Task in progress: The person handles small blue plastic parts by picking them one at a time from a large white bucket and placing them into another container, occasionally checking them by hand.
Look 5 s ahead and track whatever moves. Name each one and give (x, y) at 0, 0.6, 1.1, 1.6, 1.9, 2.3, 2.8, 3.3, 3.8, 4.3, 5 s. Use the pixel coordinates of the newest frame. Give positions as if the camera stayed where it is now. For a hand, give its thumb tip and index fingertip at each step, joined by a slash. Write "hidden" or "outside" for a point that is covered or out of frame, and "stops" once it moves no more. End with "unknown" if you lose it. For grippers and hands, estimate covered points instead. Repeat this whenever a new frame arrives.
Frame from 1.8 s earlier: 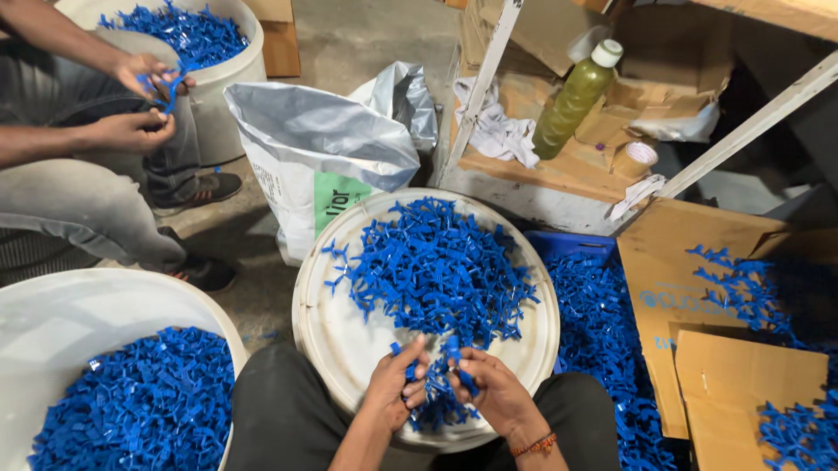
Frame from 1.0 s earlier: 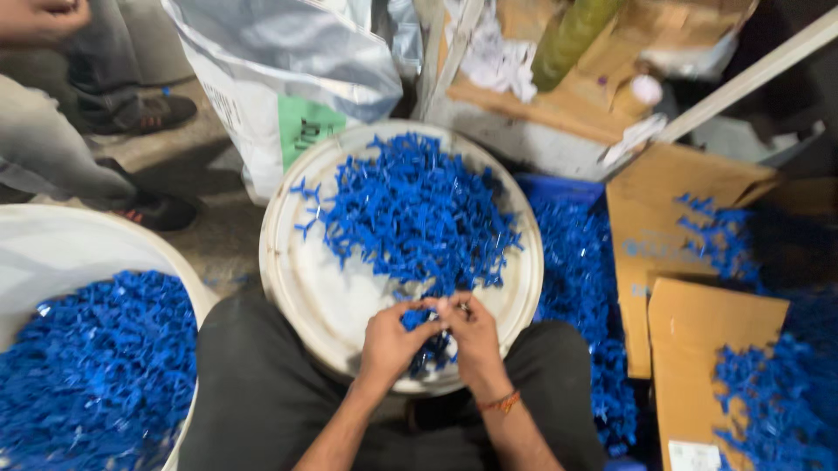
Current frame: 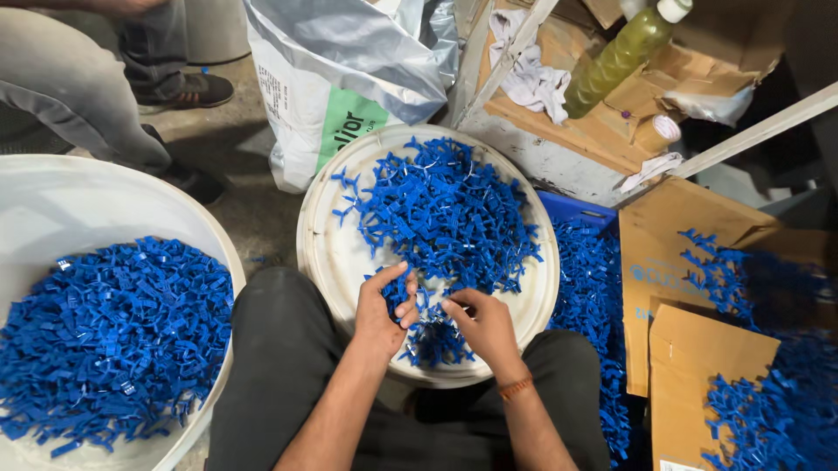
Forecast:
handful of small blue plastic parts: (397, 293) (391, 284) (412, 289) (400, 284) (401, 286) (400, 296) (402, 305) (415, 312) (431, 322) (429, 322) (336, 304)
left hand: (400, 266)/(405, 277) (403, 274)/(411, 271) (430, 271)/(433, 287) (423, 269)/(419, 282) (425, 276)/(421, 281) (420, 282)/(421, 281) (420, 297)/(408, 293) (439, 307)/(434, 305) (452, 321)/(445, 323) (446, 317)/(440, 320) (351, 286)/(343, 292)
right hand: (445, 303)/(450, 300) (441, 286)/(441, 282) (439, 286)/(435, 281) (463, 268)/(468, 259) (479, 288)/(476, 284) (448, 327)/(440, 323) (423, 331)/(414, 342) (479, 296)/(467, 290) (464, 301)/(457, 294) (473, 300)/(473, 290) (444, 332)/(442, 322)

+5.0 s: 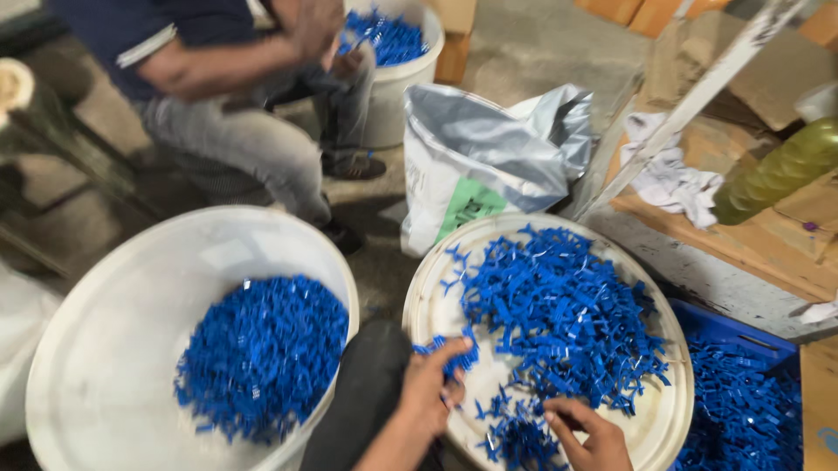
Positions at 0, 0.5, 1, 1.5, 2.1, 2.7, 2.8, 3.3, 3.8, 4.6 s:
handful of small blue plastic parts: (450, 356) (184, 315) hidden hidden hidden hidden hidden hidden hidden hidden
small blue plastic part: hidden hidden hidden hidden (575, 385) (556, 378) (555, 384) (573, 397) (538, 389) hidden
left hand: (466, 343)/(458, 346) (203, 295)/(197, 298) (279, 344)/(250, 320) (529, 350)/(529, 338) (520, 355)/(519, 360) (561, 377)/(568, 382) (563, 374)/(566, 379) (571, 401)/(573, 412) (549, 371)/(548, 364) (535, 351)/(526, 352)
right hand: (549, 415)/(548, 403) (573, 396)/(574, 390) (574, 392)/(575, 386) (585, 386)/(588, 378) (568, 382)/(580, 376) (569, 391)/(554, 387) (568, 391)/(558, 388) (584, 400)/(575, 395) (579, 388)/(583, 374) (590, 353)/(592, 339)

